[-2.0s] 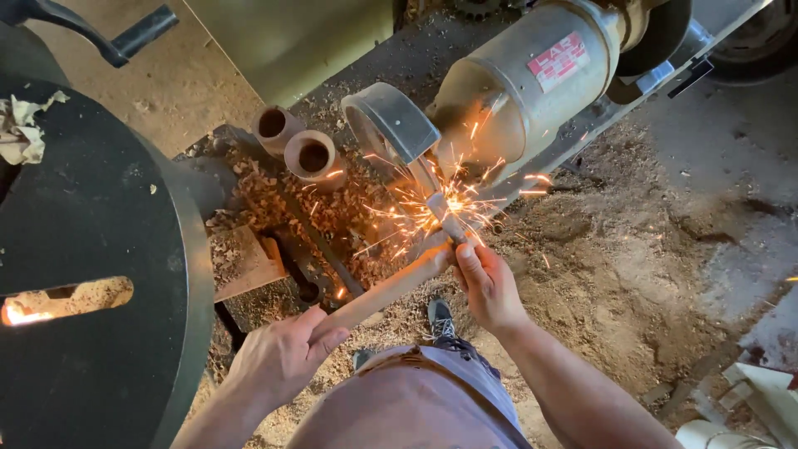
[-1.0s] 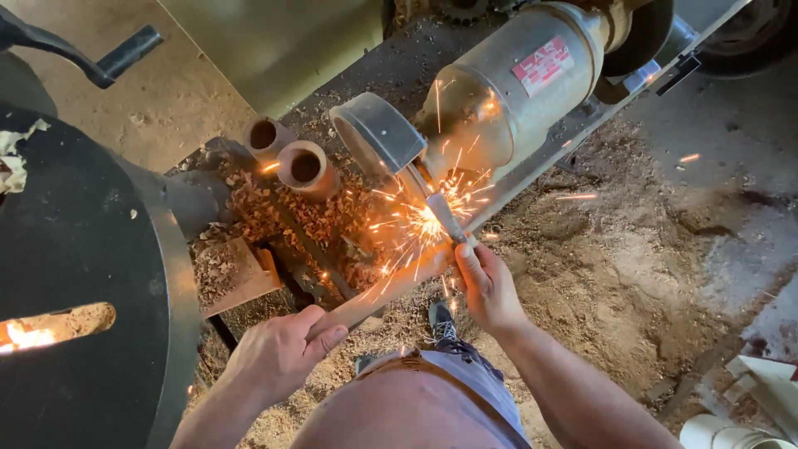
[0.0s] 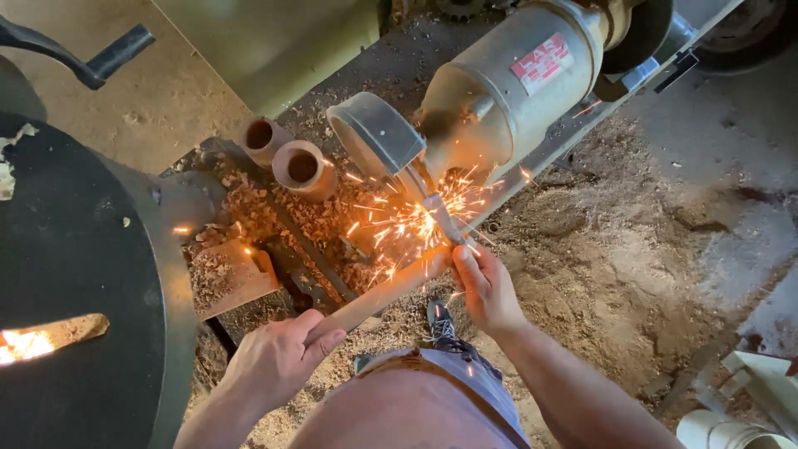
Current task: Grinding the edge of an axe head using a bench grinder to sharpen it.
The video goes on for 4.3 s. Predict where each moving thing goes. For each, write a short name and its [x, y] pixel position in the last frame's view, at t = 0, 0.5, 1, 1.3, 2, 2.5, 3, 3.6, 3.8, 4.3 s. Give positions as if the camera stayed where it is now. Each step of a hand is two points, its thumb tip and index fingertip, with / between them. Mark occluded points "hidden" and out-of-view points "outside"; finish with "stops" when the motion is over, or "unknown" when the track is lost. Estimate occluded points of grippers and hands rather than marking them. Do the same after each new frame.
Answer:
small axe with wooden handle: [391, 288] [389, 292] [388, 295] [390, 290] [396, 285] [394, 286] [394, 288] [390, 295] [387, 302] [415, 340]
left hand: [340, 331]/[311, 350] [340, 340]/[313, 359] [339, 341]/[319, 355] [342, 335]/[309, 356] [345, 326]/[320, 345] [343, 327]/[312, 344] [344, 331]/[312, 349] [339, 345]/[312, 319] [332, 355]/[308, 371] [320, 383]/[334, 354]
right hand: [462, 249]/[454, 276] [456, 254]/[452, 282] [457, 253]/[435, 275] [461, 250]/[452, 274] [465, 248]/[465, 275] [461, 245]/[466, 286] [463, 249]/[459, 278] [456, 256]/[452, 277] [446, 272]/[444, 276] [474, 325]/[465, 271]

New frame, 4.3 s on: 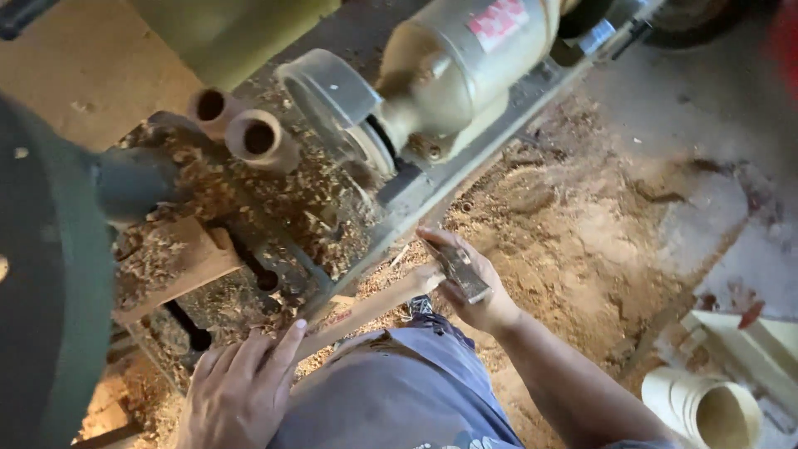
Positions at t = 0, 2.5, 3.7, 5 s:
small axe with wooden handle: [380, 303] [517, 389] [438, 374] [452, 377]
right hand: [438, 283]/[429, 231] [557, 340]/[516, 282] [500, 338]/[493, 329] outside/[557, 392]

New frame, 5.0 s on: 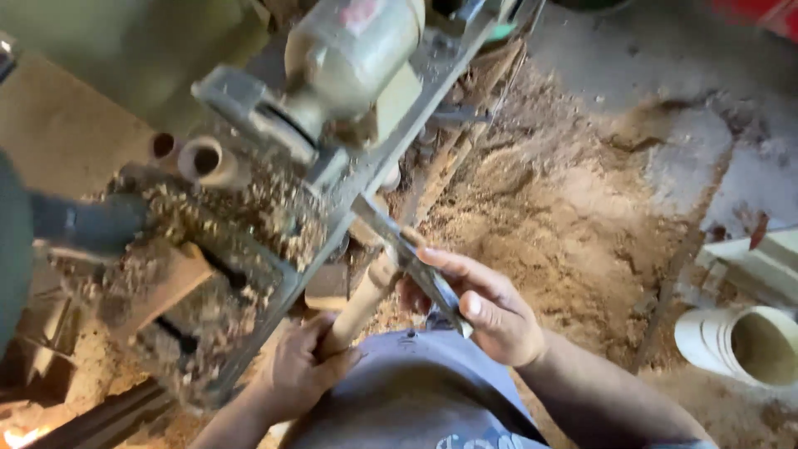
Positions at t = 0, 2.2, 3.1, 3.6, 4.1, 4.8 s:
small axe with wooden handle: [369, 292] [600, 289] [383, 248] [391, 237] [394, 216] [387, 194]
left hand: [356, 359]/[340, 351] [589, 316]/[599, 322] [386, 253]/[397, 240] [394, 229]/[382, 218] [438, 200]/[400, 197] [411, 164]/[378, 153]
right hand: [467, 310]/[426, 258] [631, 274]/[616, 252] [382, 207]/[351, 206] [348, 206]/[357, 217] [338, 189]/[353, 206] [331, 174]/[350, 202]

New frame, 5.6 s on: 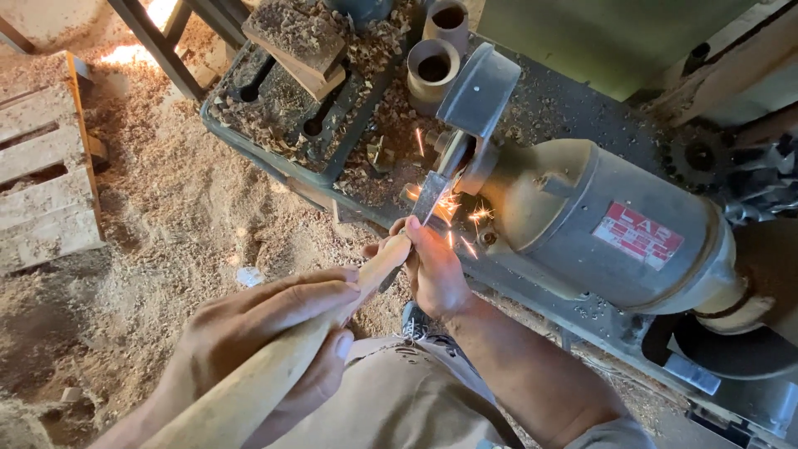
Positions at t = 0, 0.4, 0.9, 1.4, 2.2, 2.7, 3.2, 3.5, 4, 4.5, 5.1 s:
left hand: [343, 332]/[360, 292] [346, 337]/[359, 300] [349, 339]/[366, 299] [337, 322]/[361, 287] [327, 311]/[351, 279] [337, 314]/[353, 282] [335, 340]/[361, 294] [349, 331]/[369, 292] [351, 337]/[371, 299] [344, 327]/[369, 292] [335, 310]/[360, 282]

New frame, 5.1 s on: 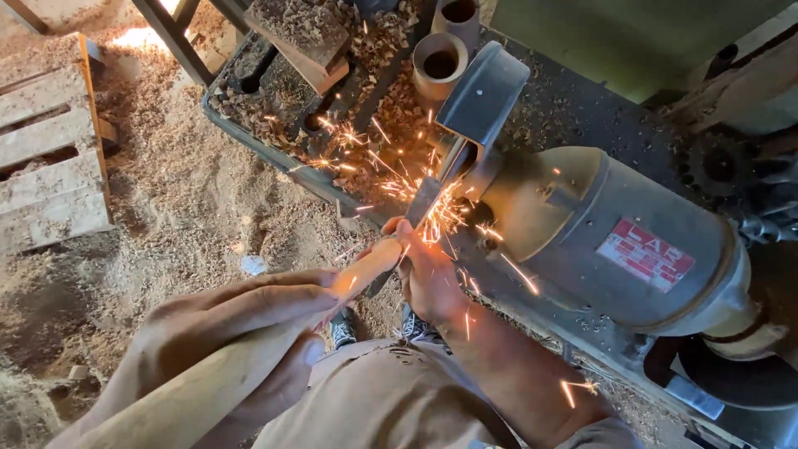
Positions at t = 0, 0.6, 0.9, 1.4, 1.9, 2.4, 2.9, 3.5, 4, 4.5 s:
left hand: [311, 331]/[338, 303] [305, 324]/[331, 298] [309, 358]/[339, 302] [319, 341]/[350, 307] [323, 352]/[352, 315] [331, 356]/[356, 318] [330, 350]/[352, 319] [323, 336]/[349, 310] [314, 331]/[339, 302] [330, 337]/[348, 304]
right hand: [406, 223]/[383, 234] [405, 222]/[380, 232] [406, 225]/[382, 233] [408, 228]/[387, 231] [412, 229]/[384, 227] [410, 230]/[376, 257] [413, 230]/[386, 226] [409, 228]/[387, 229] [408, 222]/[383, 230] [408, 224]/[379, 226]

